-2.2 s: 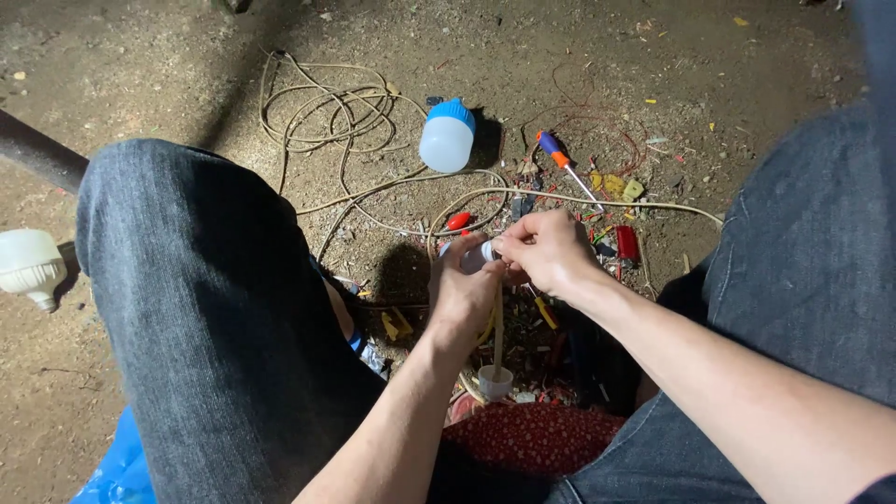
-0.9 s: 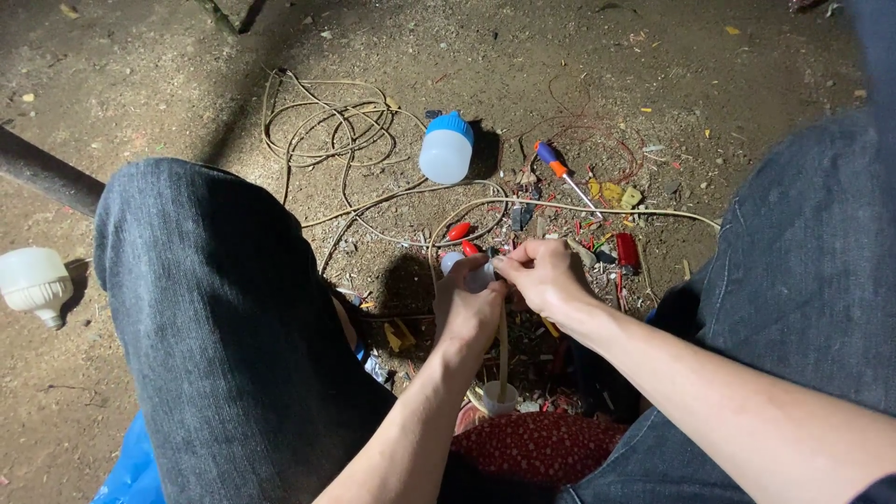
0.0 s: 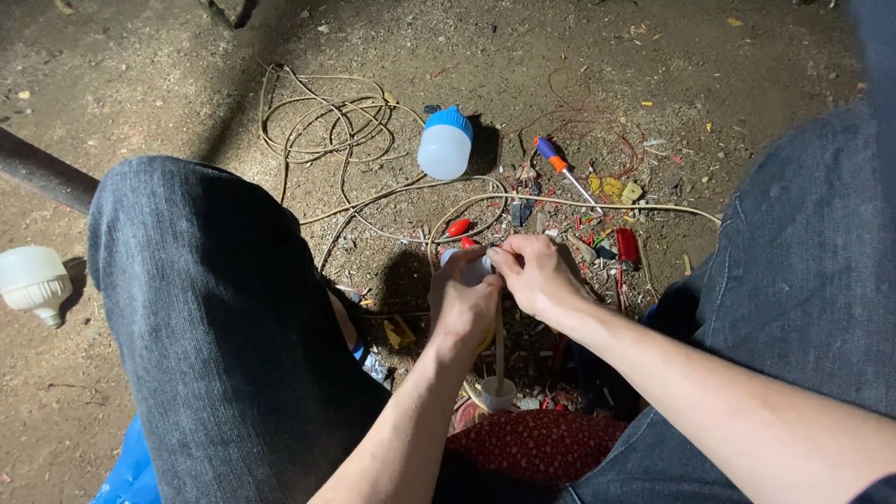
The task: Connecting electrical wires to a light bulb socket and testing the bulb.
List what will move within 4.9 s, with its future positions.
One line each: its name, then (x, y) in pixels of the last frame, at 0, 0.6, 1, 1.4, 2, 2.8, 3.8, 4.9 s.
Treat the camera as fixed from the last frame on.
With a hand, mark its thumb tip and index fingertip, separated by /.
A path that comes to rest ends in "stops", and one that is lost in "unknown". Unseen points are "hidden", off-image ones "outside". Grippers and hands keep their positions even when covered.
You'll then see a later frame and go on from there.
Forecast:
white bulb socket with beige cord: (479, 266) (474, 265) (476, 265) (476, 266) (477, 245) (475, 242) (472, 248) (471, 263)
left hand: (494, 277)/(485, 251) (495, 268)/(482, 247) (498, 270)/(483, 248) (497, 267)/(482, 247) (487, 252)/(468, 230) (488, 248)/(471, 225) (493, 256)/(471, 225) (491, 267)/(476, 243)
right hand: (498, 255)/(501, 274) (491, 247)/(499, 260) (492, 248)/(502, 259) (491, 243)/(504, 264) (501, 223)/(503, 224) (489, 234)/(488, 224) (498, 243)/(495, 245) (489, 250)/(491, 254)

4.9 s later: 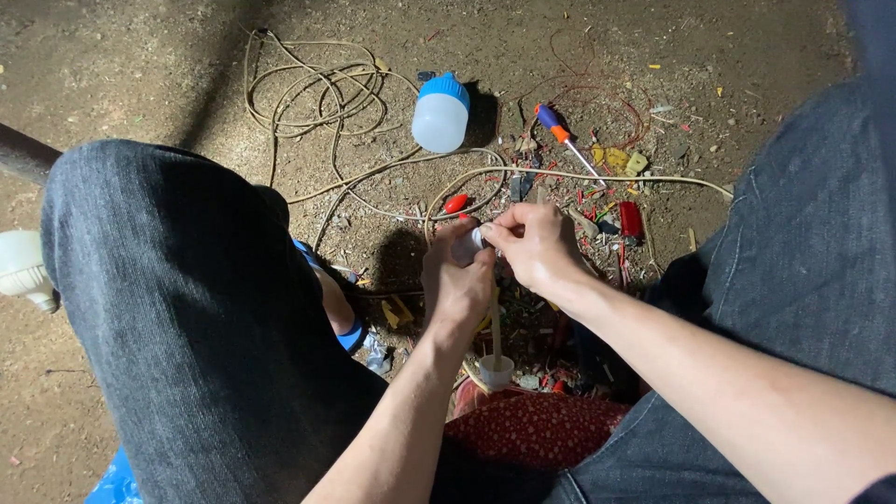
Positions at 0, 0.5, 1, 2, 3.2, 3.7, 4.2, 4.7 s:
white bulb socket with beige cord: (469, 242) (470, 251) (471, 247) (470, 247) (459, 218) stops
left hand: (489, 247)/(474, 221) (487, 254)/(474, 227) (489, 254)/(477, 228) (488, 252)/(475, 227) (485, 223)/(455, 190) (485, 227)/(457, 193) stops
right hand: (488, 228)/(490, 232) (488, 238)/(491, 243) (487, 234)/(494, 248) (486, 231)/(495, 252) (482, 198)/(485, 210) (487, 209)/(489, 212) (489, 210)/(489, 212) (489, 214)/(491, 226)

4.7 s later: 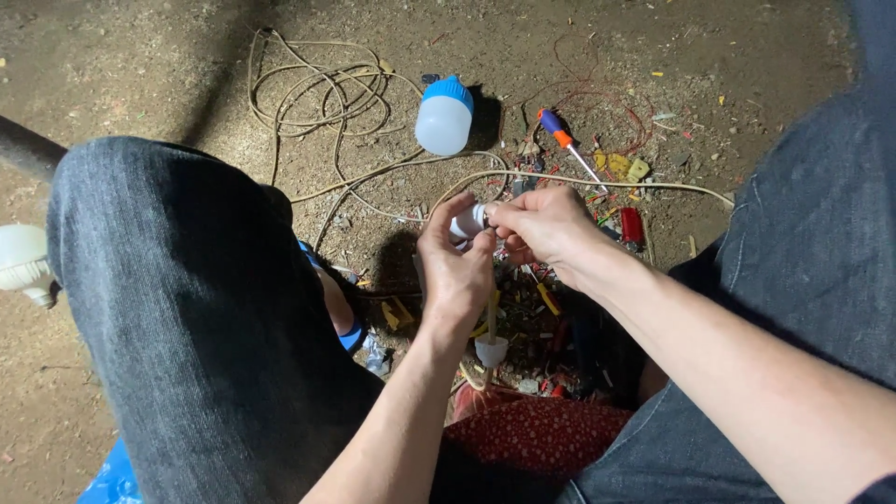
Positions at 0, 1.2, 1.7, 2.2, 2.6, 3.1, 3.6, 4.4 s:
white bulb socket with beige cord: (469, 221) (476, 226) (470, 234) (469, 236) (469, 241) (470, 244) (470, 245) (477, 248)
left hand: (491, 232)/(468, 193) (496, 236)/(481, 201) (491, 245)/(475, 213) (483, 248)/(468, 219) (482, 249)/(468, 220) (484, 253)/(470, 223) (485, 252)/(470, 222) (493, 257)/(480, 229)
right hand: (494, 213)/(496, 225) (505, 218)/(504, 223) (494, 225)/(497, 234) (489, 226)/(492, 238) (487, 232)/(492, 244) (490, 231)/(492, 249) (483, 229)/(491, 239) (486, 222)/(502, 249)

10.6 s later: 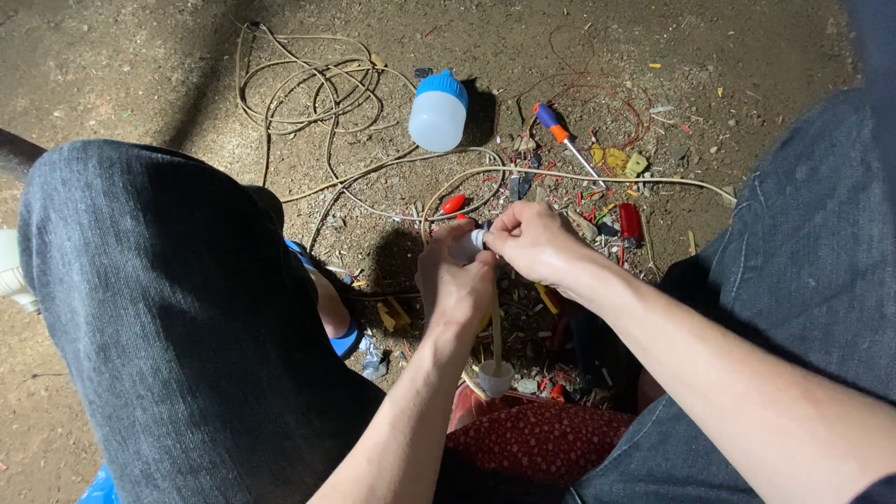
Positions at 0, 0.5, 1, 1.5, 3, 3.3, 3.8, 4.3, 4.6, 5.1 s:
white bulb socket with beige cord: (469, 244) (471, 247) (469, 246) (471, 249) (442, 265) (431, 261) (439, 242) (445, 235) (441, 239) (452, 240)
clear tester screwdriver: hidden (571, 251) (571, 251) (571, 251) (561, 251) (545, 231) (497, 171) (498, 198) (486, 204) (492, 205)
left hand: (484, 257)/(470, 225) (485, 255)/(472, 228) (482, 254)/(469, 229) (482, 257)/(471, 230) (456, 267)/(436, 253) (444, 260)/(421, 250) (447, 245)/(425, 233) (447, 240)/(434, 224) (448, 240)/(432, 224) (459, 242)/(443, 228)
right hand: (495, 240)/(496, 243) (486, 243)/(490, 260) (492, 245)/(494, 248) (492, 246)/(493, 255) (569, 296)/(571, 280) (536, 247)/(538, 243) (525, 155)/(512, 154) (505, 195)/(494, 181) (494, 201)/(482, 190) (497, 204)/(486, 198)

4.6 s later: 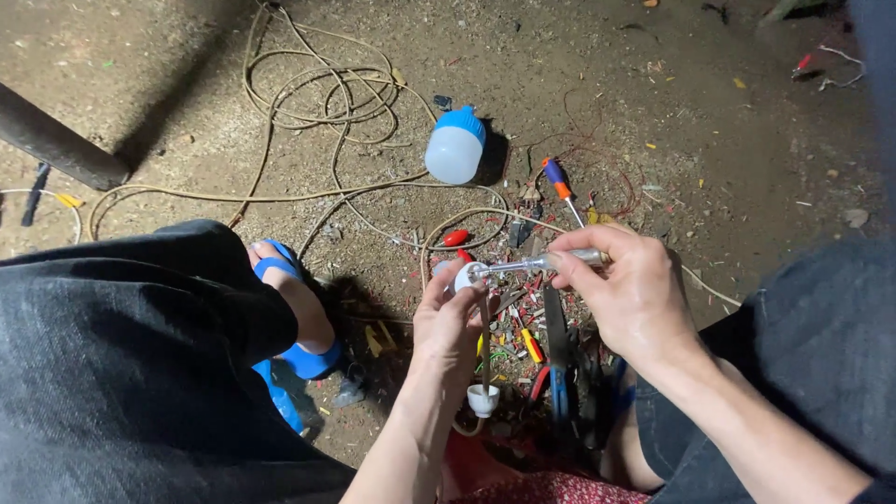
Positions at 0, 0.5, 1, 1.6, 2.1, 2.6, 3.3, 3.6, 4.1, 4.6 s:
white bulb socket with beige cord: (470, 279) (477, 280) (480, 282) (477, 293) (493, 311) (488, 308) stops
clear tester screwdriver: (543, 262) (551, 265) (555, 275) (553, 300) (574, 308) (569, 312) (565, 313) (571, 318) (569, 324) (559, 326)
left hand: (483, 283)/(459, 260) (488, 286)/(466, 264) (491, 288)/(471, 266) (495, 306)/(481, 270) (502, 328)/(499, 290) (502, 326)/(495, 288) stops
right hand: (559, 263)/(549, 250) (566, 270)/(555, 261) (569, 277)/(555, 272) (585, 293)/(575, 310) (606, 319)/(589, 313) (603, 319)/(590, 320) (591, 306)/(581, 342) (597, 306)/(574, 343) (585, 338)/(594, 335) (585, 325)/(582, 363)

